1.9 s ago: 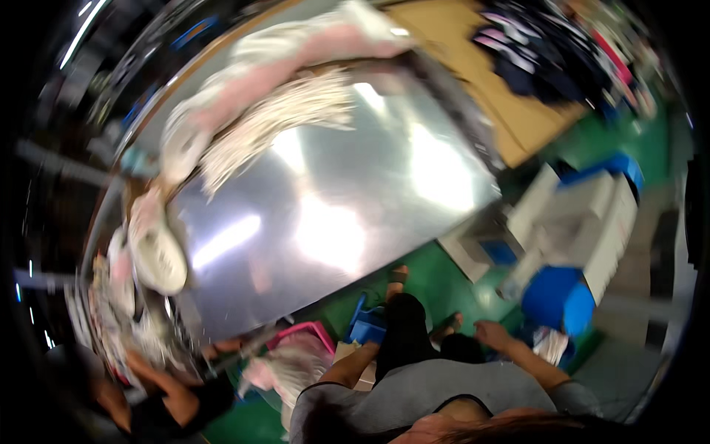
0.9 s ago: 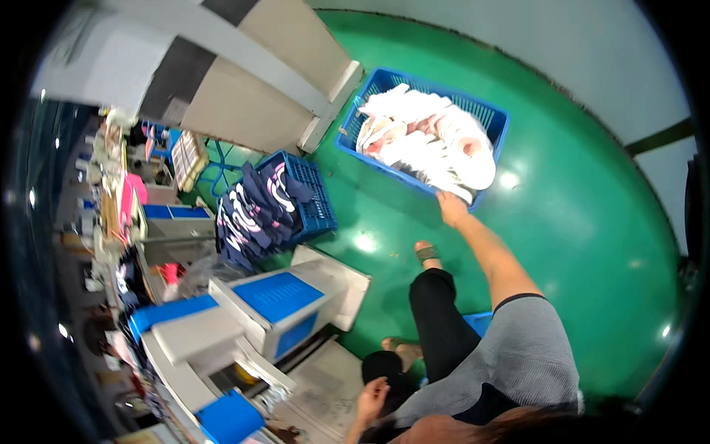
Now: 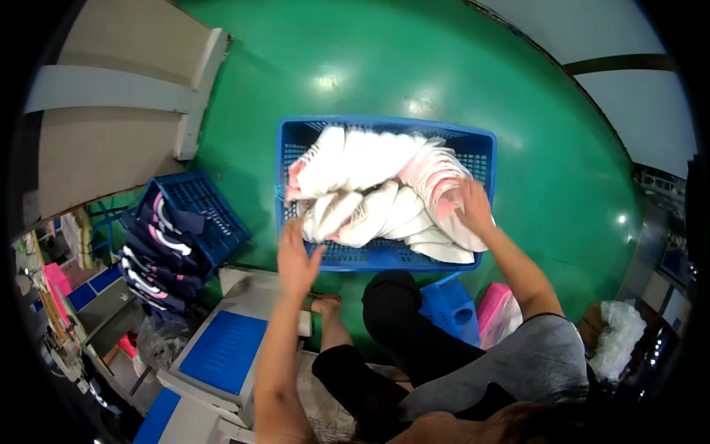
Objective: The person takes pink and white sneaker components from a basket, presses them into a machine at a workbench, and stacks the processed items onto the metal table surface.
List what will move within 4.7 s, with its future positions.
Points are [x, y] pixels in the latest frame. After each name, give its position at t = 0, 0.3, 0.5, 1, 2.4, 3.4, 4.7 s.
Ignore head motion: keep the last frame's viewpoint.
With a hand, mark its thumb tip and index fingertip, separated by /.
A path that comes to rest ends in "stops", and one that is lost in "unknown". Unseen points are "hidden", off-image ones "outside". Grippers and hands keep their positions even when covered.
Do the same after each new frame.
stack of pink and white shoe uppers: [390, 159] [383, 158] [379, 158] [392, 161] outside [375, 386] [369, 433]
left hand: [320, 247]/[300, 219] [319, 194]/[301, 157] [325, 191]/[312, 159] [353, 185]/[336, 167] unknown
right hand: [458, 210]/[460, 180] [445, 182]/[442, 140] [440, 186]/[430, 143] [444, 183]/[443, 155] outside/[440, 443] unknown

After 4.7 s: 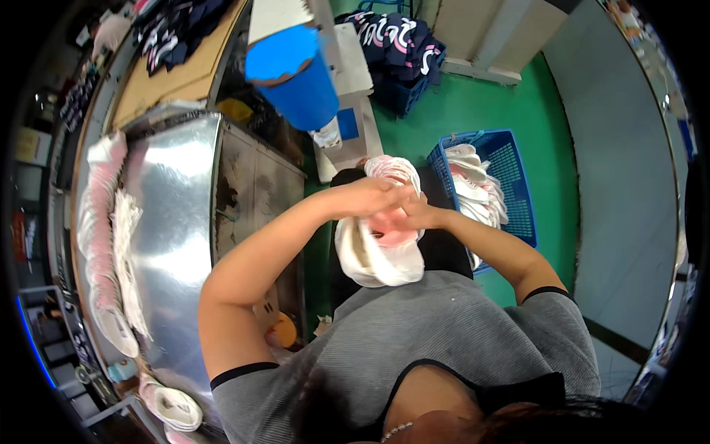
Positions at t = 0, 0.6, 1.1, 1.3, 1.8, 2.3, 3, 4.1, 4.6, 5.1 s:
stack of pink and white shoe uppers: [383, 222] [389, 212] [387, 213] [397, 208] stops
bunch of pink and white shoe uppers: hidden hidden [349, 246] [326, 250] [294, 208] [302, 184] [306, 203] [322, 182] [296, 220] [279, 173]
left hand: [408, 192]/[398, 209] [411, 220]/[403, 223] [383, 234]/[381, 226] [353, 252]/[354, 242] [277, 213]/[287, 204] [311, 162]/[317, 162] [275, 207]/[282, 195] [304, 141]/[315, 134] [330, 190]/[325, 187] [303, 144]/[300, 142]
right hand: [389, 227]/[388, 194] [409, 187]/[406, 172] [395, 203]/[387, 189] [400, 197]/[394, 172] [336, 152]/[334, 149] [331, 154]/[331, 161] [378, 131]/[371, 140] [333, 129]/[339, 133] [335, 147]/[332, 154] [336, 132]/[339, 131]

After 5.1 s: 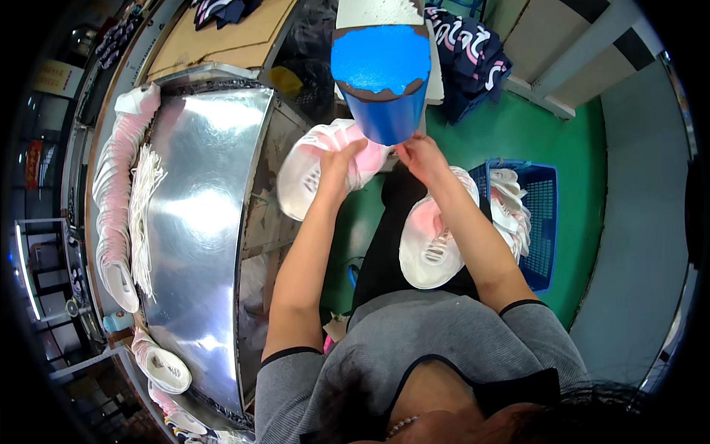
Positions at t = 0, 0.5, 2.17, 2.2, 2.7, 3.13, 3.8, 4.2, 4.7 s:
stack of pink and white shoe uppers: [437, 230] [437, 221] [452, 221] stops
bunch of pink and white shoe uppers: [331, 164] [294, 225] [182, 136] stops
bunch of pink and white shoe uppers: hidden hidden [346, 204] [346, 202] [374, 181] [366, 217] [352, 172] [359, 183] [323, 187]
left hand: [364, 142]/[360, 136] [313, 215]/[303, 191] [343, 173]/[352, 171] [349, 169]/[356, 168] [365, 129]/[376, 126] [377, 209]/[376, 201] [366, 154]/[365, 143] [311, 152]/[317, 144] [368, 175]/[352, 159]
right hand: [400, 135]/[403, 135] [445, 209]/[443, 193] [387, 174]/[392, 164] [372, 176]/[378, 166] [397, 137]/[398, 142] [429, 154]/[421, 159] [394, 147]/[395, 148] [426, 130]/[423, 139] [388, 158]/[393, 155]

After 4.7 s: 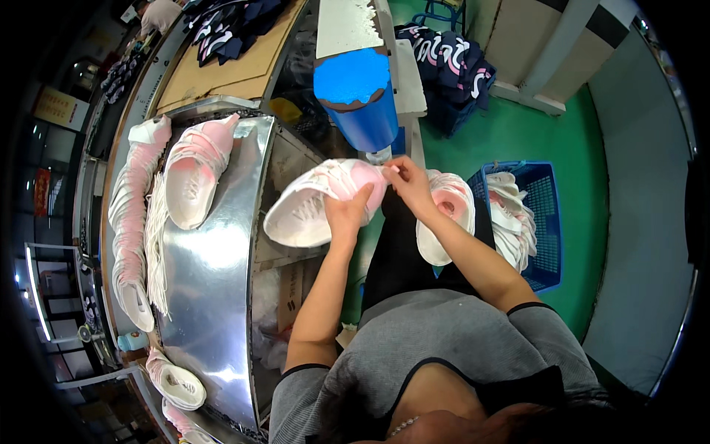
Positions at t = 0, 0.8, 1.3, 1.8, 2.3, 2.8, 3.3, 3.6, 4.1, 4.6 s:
stack of pink and white shoe uppers: [446, 215] [443, 219] [443, 222] [432, 211] [439, 209] stops
bunch of pink and white shoe uppers: [327, 200] [329, 222] [179, 220] [187, 222] stops
bunch of pink and white shoe uppers: hidden hidden hidden [401, 207] [368, 211] [364, 199] [367, 200] [342, 222] [347, 174] [286, 256]
left hand: [367, 186]/[352, 174] [323, 210]/[323, 199] [179, 184]/[175, 186] [283, 227]/[299, 217] [345, 200]/[361, 200] [363, 168]/[369, 167] [312, 170]/[325, 166] [374, 204]/[370, 194] [356, 155]/[361, 152] [283, 249]/[275, 231]
right hand: [384, 171]/[389, 168] [448, 205]/[442, 185] [446, 205]/[446, 178] [423, 181]/[453, 151] [420, 181]/[423, 176] [386, 165]/[385, 168] [433, 153]/[426, 152] [383, 184]/[379, 178] [394, 147]/[396, 149] [449, 184]/[446, 181]

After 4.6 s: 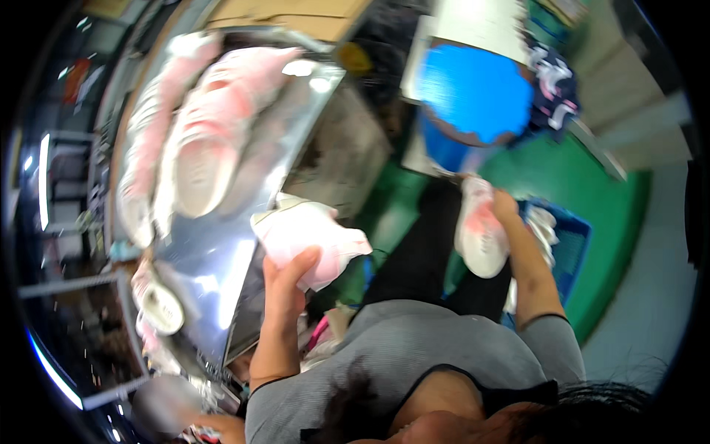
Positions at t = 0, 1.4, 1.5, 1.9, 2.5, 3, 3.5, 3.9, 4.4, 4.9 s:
stack of pink and white shoe uppers: [481, 225] hidden hidden [495, 242] [495, 242] [495, 242] [473, 226] [499, 207] [437, 257] [468, 280]
bunch of pink and white shoe uppers: [308, 239] [190, 152] stops
bunch of pink and white shoe uppers: hidden [402, 205] [408, 195] [436, 201] [387, 210] [417, 181] [301, 254] [179, 207] stops
left hand: [311, 249]/[306, 214] [414, 190]/[422, 190] [422, 182]/[426, 179] [429, 150]/[435, 147] [424, 210]/[419, 190] [414, 147]/[426, 147] [295, 262]/[291, 238] [193, 160]/[189, 154] [453, 257]/[451, 224] [465, 261]/[477, 238]
right hand: [495, 201]/[494, 197] [461, 193]/[468, 188] [446, 180]/[454, 177] [459, 158]/[460, 165] [446, 192]/[443, 186] [459, 145]/[457, 150] [470, 199]/[472, 177] [525, 187]/[531, 166] [489, 206]/[515, 185] [513, 245]/[514, 220]

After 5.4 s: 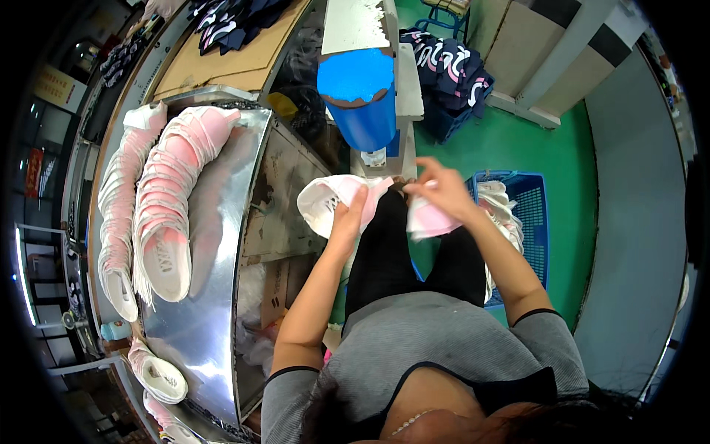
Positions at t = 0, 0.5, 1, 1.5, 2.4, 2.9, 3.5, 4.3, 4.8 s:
stack of pink and white shoe uppers: [344, 204] [371, 171] [383, 212] [359, 201] [351, 211] [316, 171] [289, 228] [138, 273] [165, 293]
bunch of pink and white shoe uppers: [202, 131] [202, 131] [202, 131] [202, 131] [202, 131] [202, 131] [202, 131] [200, 115] [229, 122]
left hand: [362, 188]/[369, 190] [360, 149]/[365, 149] [401, 208]/[399, 200] [366, 188]/[363, 178] [367, 209]/[362, 201] [357, 164]/[348, 159] [308, 218]/[304, 209] [163, 215]/[150, 222] [177, 279]/[165, 280]
right hand: [410, 190]/[417, 169] [388, 149]/[386, 152] [419, 154]/[412, 162] [388, 178]/[391, 175] [418, 152]/[410, 163] [382, 154]/[387, 157] [395, 173]/[394, 177] [226, 106]/[228, 91] [390, 245]/[381, 233]

